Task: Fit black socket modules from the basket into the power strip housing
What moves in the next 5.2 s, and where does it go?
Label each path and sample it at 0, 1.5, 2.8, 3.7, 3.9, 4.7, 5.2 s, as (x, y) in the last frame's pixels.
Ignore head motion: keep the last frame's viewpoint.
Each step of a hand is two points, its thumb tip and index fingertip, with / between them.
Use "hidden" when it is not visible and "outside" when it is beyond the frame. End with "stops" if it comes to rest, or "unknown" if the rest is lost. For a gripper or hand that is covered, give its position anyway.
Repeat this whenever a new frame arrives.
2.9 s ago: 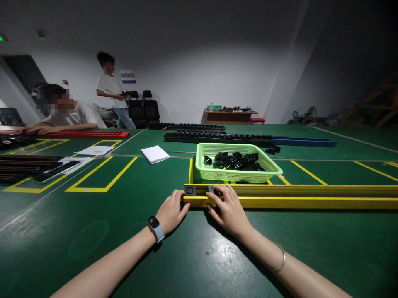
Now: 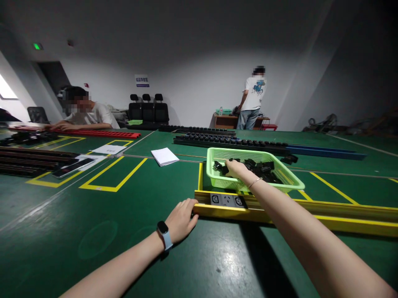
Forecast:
black three-pin socket module: hidden (229, 165) (189, 195) (188, 198) stops
left hand: (196, 214)/(200, 206) (196, 214)/(199, 207) (179, 190)/(184, 195) (184, 192)/(186, 195) (184, 192)/(187, 195) (187, 193)/(190, 199) (184, 191)/(193, 199)
right hand: (226, 174)/(228, 166) (225, 163)/(225, 163) (189, 207)/(189, 184) (188, 208)/(188, 185) (189, 208)/(188, 185) (192, 203)/(187, 193) (192, 201)/(193, 199)

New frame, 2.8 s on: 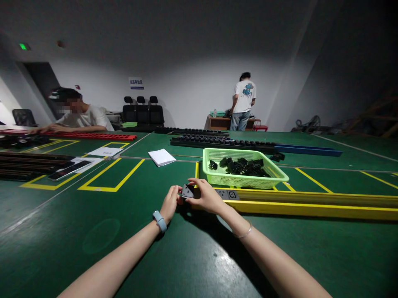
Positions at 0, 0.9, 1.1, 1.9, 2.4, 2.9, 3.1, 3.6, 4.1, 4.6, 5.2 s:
black three-pin socket module: (187, 191) (186, 194) (186, 194) (187, 194) (187, 195) (187, 195) (188, 195) (201, 194) stops
left hand: (178, 186)/(183, 191) (183, 188)/(185, 191) (183, 188)/(185, 191) (185, 189)/(189, 194) (183, 187)/(191, 194) (183, 187)/(191, 196) (187, 189)/(192, 196) (198, 206)/(198, 201) stops
right hand: (188, 200)/(188, 180) (187, 202)/(186, 181) (188, 202)/(186, 181) (191, 197)/(186, 189) (191, 195)/(191, 194) (191, 194)/(194, 195) (192, 191)/(193, 193) (237, 208)/(229, 194) (238, 210)/(230, 195) (241, 207)/(233, 195) (237, 209)/(232, 196)

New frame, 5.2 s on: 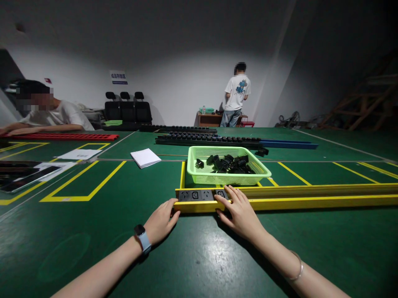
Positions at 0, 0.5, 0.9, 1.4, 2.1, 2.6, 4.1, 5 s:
black three-pin socket module: (206, 195) (206, 195) (206, 195) (206, 195) (207, 195) (209, 195) (217, 194) (219, 193)
black IEC socket module: (220, 195) (223, 194) (225, 194) (228, 194) (231, 194) stops
right hand: (221, 210)/(216, 197) (221, 207)/(219, 197) (222, 210)/(218, 196) (223, 206)/(222, 197) (215, 224)/(205, 206) (216, 221)/(208, 204) (215, 211)/(212, 200) (216, 207)/(215, 200)

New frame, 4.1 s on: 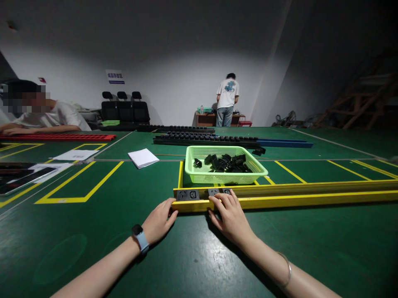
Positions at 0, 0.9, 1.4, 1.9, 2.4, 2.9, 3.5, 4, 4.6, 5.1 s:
black IEC socket module: (193, 195) (193, 195) (193, 195) (193, 195) (193, 195) (193, 195) (202, 194) (206, 194) stops
black three-pin socket module: (182, 195) (182, 195) (182, 195) (182, 195) (182, 195) (182, 195) (182, 195) (182, 195) (186, 195) (191, 195)
left hand: (177, 211)/(179, 203) (177, 211)/(178, 204) (177, 211)/(178, 204) (177, 210)/(179, 204) (177, 211)/(179, 203) (177, 211)/(179, 204) (177, 211)/(179, 204) (176, 210)/(176, 199) (177, 211)/(181, 199) (179, 214)/(185, 198)
right hand: (213, 210)/(209, 199) (214, 206)/(213, 199) (214, 205)/(212, 199) (216, 209)/(212, 198) (208, 223)/(196, 207) (208, 223)/(197, 206) (209, 221)/(202, 202) (210, 218)/(206, 197) (211, 217)/(206, 197) (210, 218)/(197, 204)

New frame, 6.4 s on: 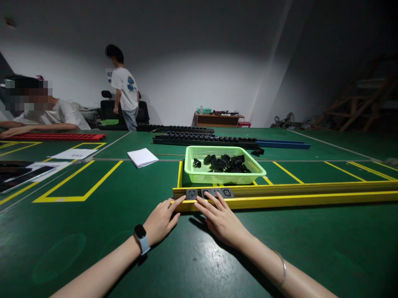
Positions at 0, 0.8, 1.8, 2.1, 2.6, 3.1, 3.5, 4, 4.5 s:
black three-pin socket module: hidden hidden hidden hidden hidden hidden (224, 161) (220, 162) (200, 184)
right hand: (208, 218)/(195, 205) (208, 218)/(197, 203) (210, 217)/(198, 202) (211, 216)/(198, 202) (212, 217)/(198, 202) (241, 169)/(238, 161) (222, 163)/(224, 160) (218, 164)/(221, 161) (208, 189)/(206, 176)

